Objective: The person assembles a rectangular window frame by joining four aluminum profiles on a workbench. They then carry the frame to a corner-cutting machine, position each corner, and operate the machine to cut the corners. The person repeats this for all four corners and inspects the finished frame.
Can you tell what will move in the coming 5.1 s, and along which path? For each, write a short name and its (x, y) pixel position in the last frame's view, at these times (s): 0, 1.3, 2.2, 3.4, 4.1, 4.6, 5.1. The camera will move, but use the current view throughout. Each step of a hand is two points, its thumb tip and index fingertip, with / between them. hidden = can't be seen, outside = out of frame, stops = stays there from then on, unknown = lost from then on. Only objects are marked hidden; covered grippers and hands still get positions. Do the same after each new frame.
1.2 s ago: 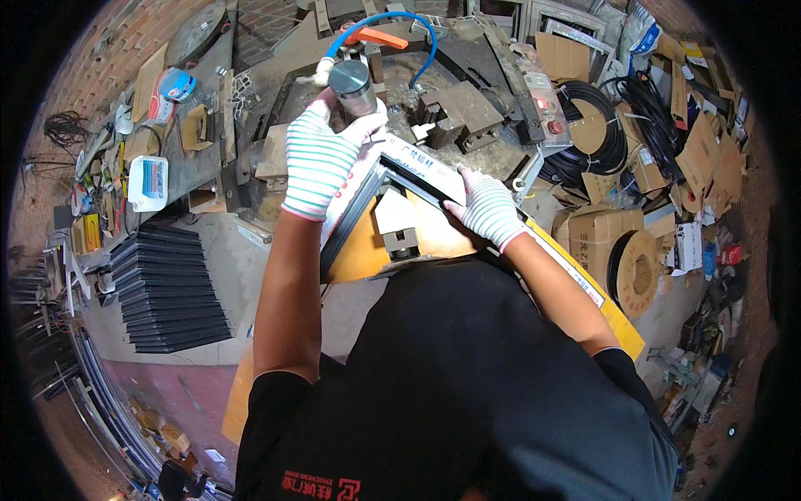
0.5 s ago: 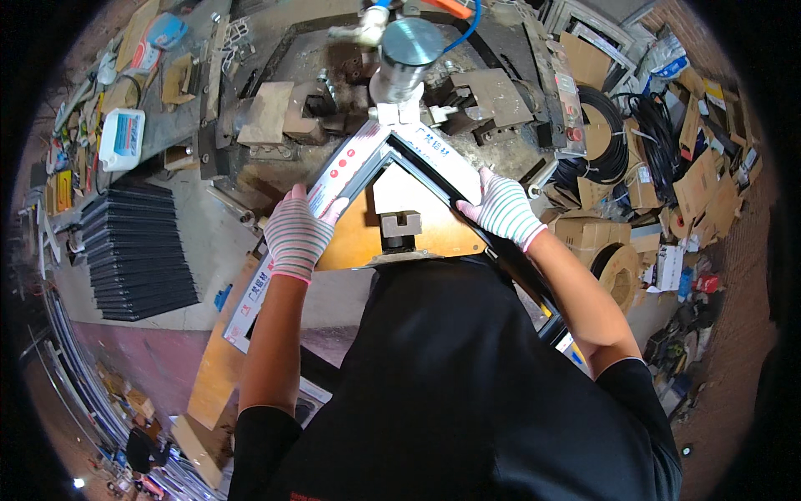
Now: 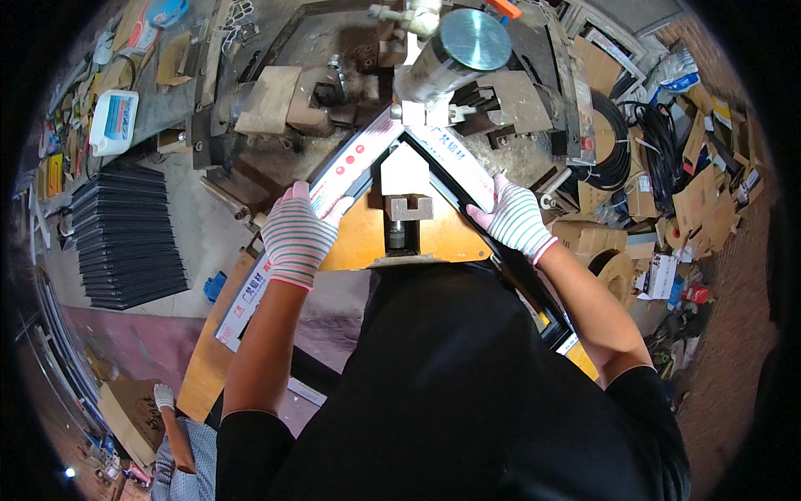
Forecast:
rectangular aluminum window frame: (400, 238) (393, 232) (399, 232) (361, 240) (347, 245) (352, 254) (366, 259)
pneumatic clamp swing arm with metal cylinder: (441, 65) (441, 65) (441, 65) (441, 65) (441, 65) (437, 71) (313, 35)
left hand: (341, 207)/(305, 199) (338, 199)/(303, 192) (339, 197)/(307, 190) (346, 193)/(318, 188) (358, 194)/(320, 175) (437, 84)/(363, 85) (207, 302)/(178, 310)
right hand: (468, 210)/(498, 195) (465, 203)/(488, 187) (466, 203)/(493, 187) (473, 199)/(497, 181) (465, 190)/(487, 172) (457, 197)/(474, 172) (455, 201)/(476, 179)

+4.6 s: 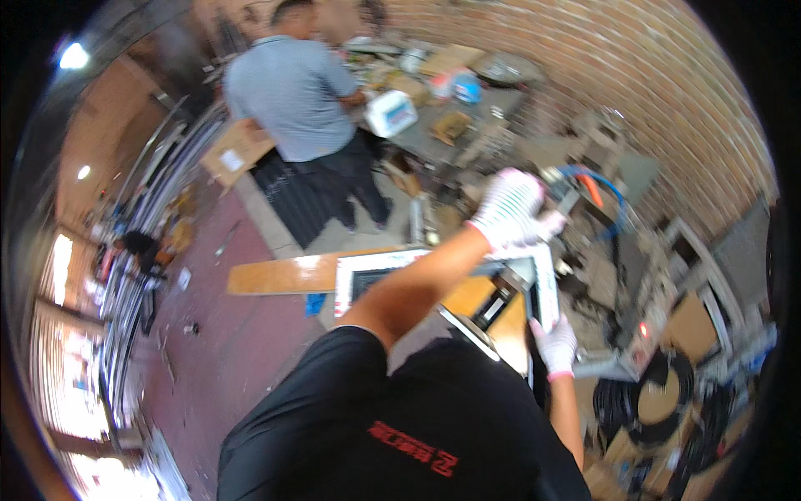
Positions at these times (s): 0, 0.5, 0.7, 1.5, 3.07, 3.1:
rectangular aluminum window frame: (451, 307) (457, 313) (447, 323) (467, 324) (376, 372) (371, 374)
pneumatic clamp swing arm with metal cylinder: (557, 213) (527, 173) stops
left hand: (556, 222)/(530, 206) (369, 236)/(352, 220) (351, 326)/(325, 319) (351, 346)/(326, 342) (320, 392)/(307, 395) (317, 393)/(305, 395)
right hand: (533, 323)/(552, 321) (529, 324)/(551, 326) (533, 324)/(554, 326) (570, 319)/(583, 311) (471, 413)/(486, 402) (466, 414)/(481, 404)

